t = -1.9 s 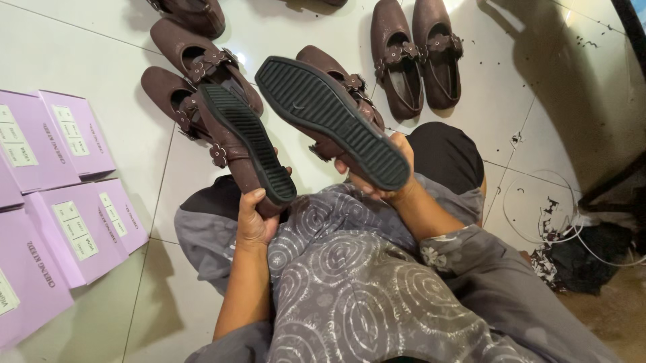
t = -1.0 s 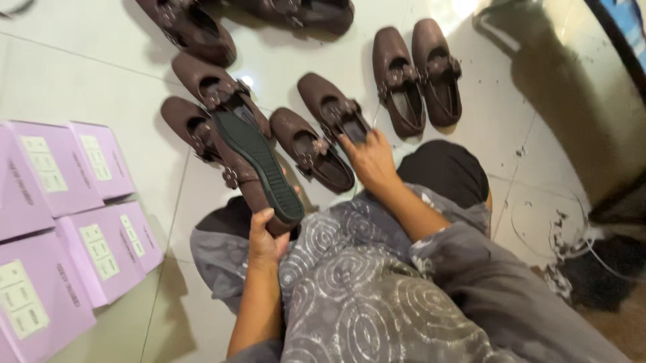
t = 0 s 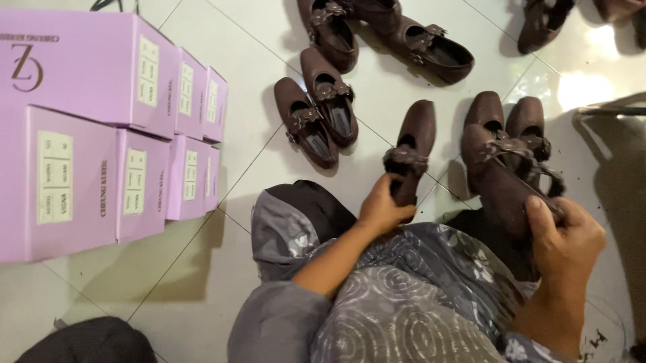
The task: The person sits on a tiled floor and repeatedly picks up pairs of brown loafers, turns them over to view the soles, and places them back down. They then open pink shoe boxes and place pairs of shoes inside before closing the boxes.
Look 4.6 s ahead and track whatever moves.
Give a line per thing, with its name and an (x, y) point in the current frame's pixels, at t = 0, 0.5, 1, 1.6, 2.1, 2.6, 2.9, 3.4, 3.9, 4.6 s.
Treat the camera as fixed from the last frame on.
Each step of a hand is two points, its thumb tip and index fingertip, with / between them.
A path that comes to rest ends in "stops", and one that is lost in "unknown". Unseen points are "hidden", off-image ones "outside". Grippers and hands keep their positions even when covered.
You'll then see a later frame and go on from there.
brown loafer with flower strap: (411, 151) (413, 126) stops
brown loafer with flower strap: (500, 187) (460, 182) (410, 182) (396, 182) (389, 187) (388, 183) (388, 183) (391, 192) (408, 188) (414, 172)
brown loafer with flower strap: (533, 176) (495, 171) (461, 170) (436, 173) (418, 177) (418, 178) (420, 181) (426, 186) (445, 182) (453, 153)
left hand: (412, 210)/(396, 178) (360, 205)/(359, 187) (196, 268)/(203, 261) (44, 237)/(65, 197) (51, 222)/(64, 195) (63, 209)/(80, 185) (59, 202)/(76, 178) (69, 204)/(70, 181) (219, 186)/(214, 187) (358, 140)/(340, 133)
right hand: (532, 201)/(541, 215) (479, 195)/(494, 206) (407, 217)/(434, 212) (387, 234)/(409, 223) (387, 231)/(409, 222) (386, 230)/(407, 223) (386, 230)/(407, 218) (385, 245)/(407, 224) (409, 236)/(427, 224) (422, 211)/(440, 196)

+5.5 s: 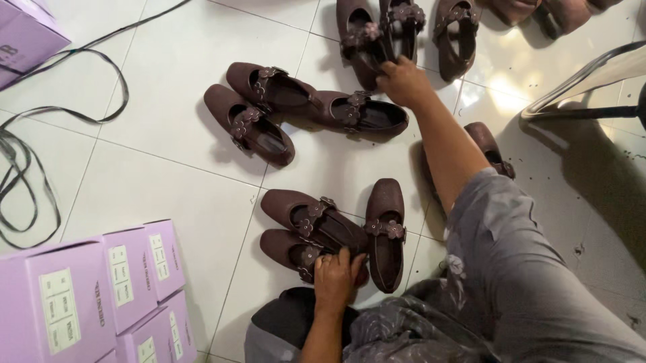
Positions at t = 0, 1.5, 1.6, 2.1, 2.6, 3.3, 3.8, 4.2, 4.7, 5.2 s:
brown loafer with flower strap: (361, 40) hidden hidden hidden (382, 86) (382, 86) (382, 86) hidden hidden hidden
brown loafer with flower strap: (402, 25) hidden hidden hidden (411, 81) (411, 81) (411, 81) hidden hidden hidden
brown loafer with flower strap: (489, 149) (489, 149) (489, 149) (489, 149) (489, 149) (489, 149) (489, 149) (489, 149) (489, 149) (485, 171)
brown loafer with flower strap: (314, 220) (333, 243) stops
brown loafer with flower strap: (248, 125) (248, 125) (248, 125) (248, 125) (248, 125) (270, 149) (301, 196) (304, 202) (311, 206) (317, 218)
brown loafer with flower strap: (357, 113) (428, 258) (432, 258) (436, 249) (441, 241) (446, 226) (447, 231) (447, 229) (450, 211) (434, 223)
left hand: (362, 255)/(346, 253) (448, 301)/(430, 274) (456, 300)/(435, 273) (441, 262)/(423, 257) (355, 197)/(336, 187) (264, 193)/(266, 185) (280, 279)/(311, 249) (285, 282)/(314, 254) (305, 280)/(311, 254) (328, 282)/(324, 263)
right hand: (364, 77)/(376, 50) (486, 296)/(448, 295) (492, 297)/(457, 300) (522, 296)/(506, 299) (487, 271)/(499, 283) (491, 240)/(489, 253) (486, 246)/(488, 260) (485, 245)/(488, 257) (479, 242)/(493, 258) (495, 213)/(512, 208)

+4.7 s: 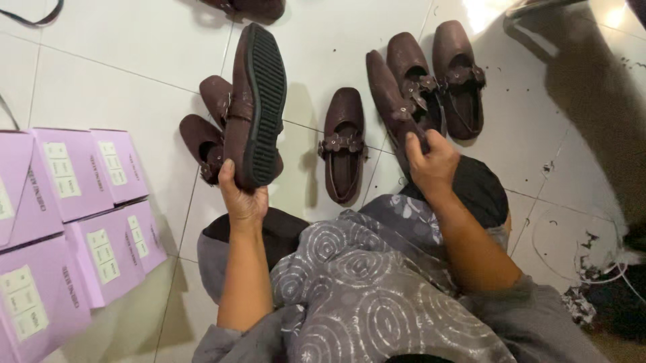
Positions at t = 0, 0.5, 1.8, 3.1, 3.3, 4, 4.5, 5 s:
brown loafer with flower strap: (343, 145) (343, 145) (343, 145) (343, 145) (343, 145) (342, 140) (328, 163) (320, 169)
brown loafer with flower strap: (415, 83) (409, 91) (313, 140) (368, 104) (446, 91) stops
brown loafer with flower strap: (458, 80) (453, 78) (361, 124) (425, 104) (480, 69) (483, 82) (397, 129) (378, 139)
brown loafer with flower strap: (254, 107) (261, 119) hidden (295, 110) stops
brown loafer with flower strap: (397, 111) (379, 124) stops
left hand: (226, 163)/(239, 144) (249, 166)/(252, 153) (290, 152)/(311, 133) (199, 138)/(167, 120) (281, 175)/(275, 171) (357, 190)/(338, 159) (323, 233)/(343, 192) (327, 240)/(352, 199)
right hand: (412, 134)/(425, 151) (434, 105)/(453, 99) (370, 131)/(354, 108) (416, 119)/(401, 116) (473, 95)/(477, 94) (467, 127)/(495, 100) (442, 190)/(392, 172) (420, 197)/(363, 180)

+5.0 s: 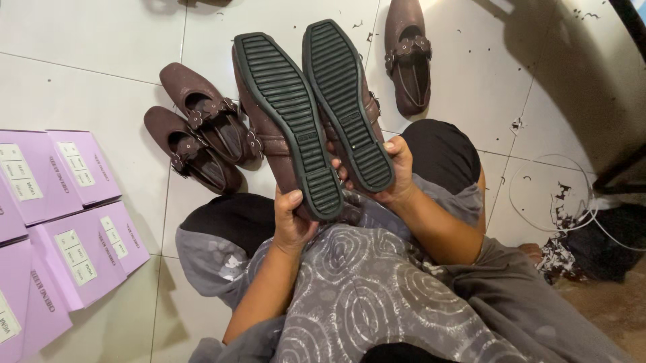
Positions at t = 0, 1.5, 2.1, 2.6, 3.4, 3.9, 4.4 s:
brown loafer with flower strap: (286, 126) (265, 128) (236, 136) (242, 136) (156, 137) (144, 128) (147, 122)
brown loafer with flower strap: (348, 106) (465, 52) (458, 60) stops
brown loafer with flower strap: (344, 87) (344, 87) (328, 81) (307, 113) (322, 63) (311, 51) (311, 51)
left hand: (299, 192)/(321, 152) (271, 183)/(280, 151) (248, 186)/(260, 156) (260, 196)/(277, 158) (204, 179)/(194, 147) (181, 162)/(176, 138) (200, 149)/(184, 140)
right hand: (388, 145)/(333, 138) (446, 86)/(472, 62) (327, 138)/(354, 81) (371, 152)/(316, 153) (342, 116)/(353, 62) (206, 15)/outside outside

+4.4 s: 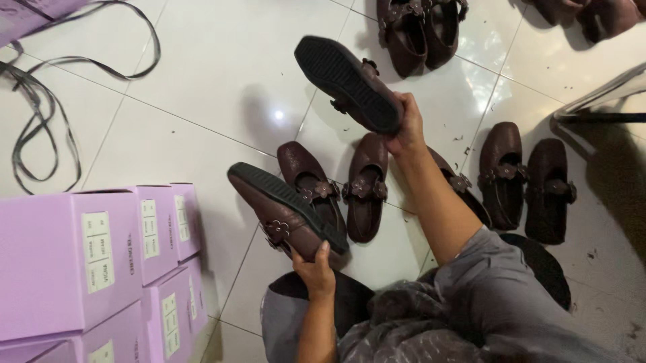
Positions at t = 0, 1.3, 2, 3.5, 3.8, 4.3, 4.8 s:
brown loafer with flower strap: (287, 212) (306, 223) (407, 249) (405, 254) (415, 261) stops
brown loafer with flower strap: (502, 175) (502, 175) (502, 175) (514, 183) (518, 196) (430, 251) (440, 252)
brown loafer with flower strap: (548, 191) (548, 191) (548, 191) (563, 180) (579, 233) (510, 264) (535, 272)
brown loafer with flower strap: (349, 86) (428, 183) (481, 189) (447, 268) stops
left hand: (324, 244)/(305, 228) (344, 254)/(321, 244) (409, 296)/(393, 276) (384, 281)/(370, 256) (407, 276)/(370, 254) (464, 295)/(439, 258) (472, 291)/(446, 253)
right hand: (396, 91)/(379, 90) (476, 232)/(473, 228) (491, 253)/(502, 260) (567, 196)/(576, 197) (612, 243)/(597, 239) (544, 279)/(528, 276) (572, 275)/(560, 283)

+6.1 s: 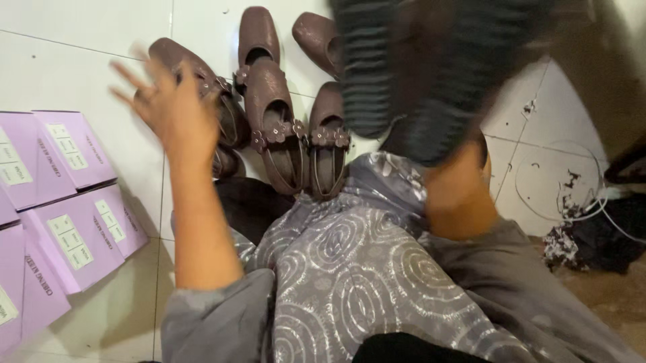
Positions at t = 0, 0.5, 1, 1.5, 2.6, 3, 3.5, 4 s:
brown loafer with flower strap: (365, 61) (298, 121) (262, 161) (166, 216) (125, 197) (132, 195) (182, 199) (195, 198)
brown loafer with flower strap: (469, 71) (329, 65) outside (436, 45) stops
brown loafer with flower strap: (207, 89) (207, 89) (207, 89) (192, 91) (257, 141) (255, 142) (313, 75) (374, 15)
left hand: (222, 81)/(173, 35) (278, 137)/(316, 115) (218, 183)/(253, 157) (147, 254)/(173, 205) (108, 241)/(126, 186) (107, 236)/(129, 182) (162, 219)/(181, 195) (169, 218)/(181, 193)
right hand: (432, 51)/(431, 29) (342, 124)/(346, 105) (479, 49)/(474, 29) (231, 148)/(219, 121) (329, 122)/(290, 148) (327, 124)/(290, 147) (354, 140)/(354, 111) (400, 80)/(401, 57)

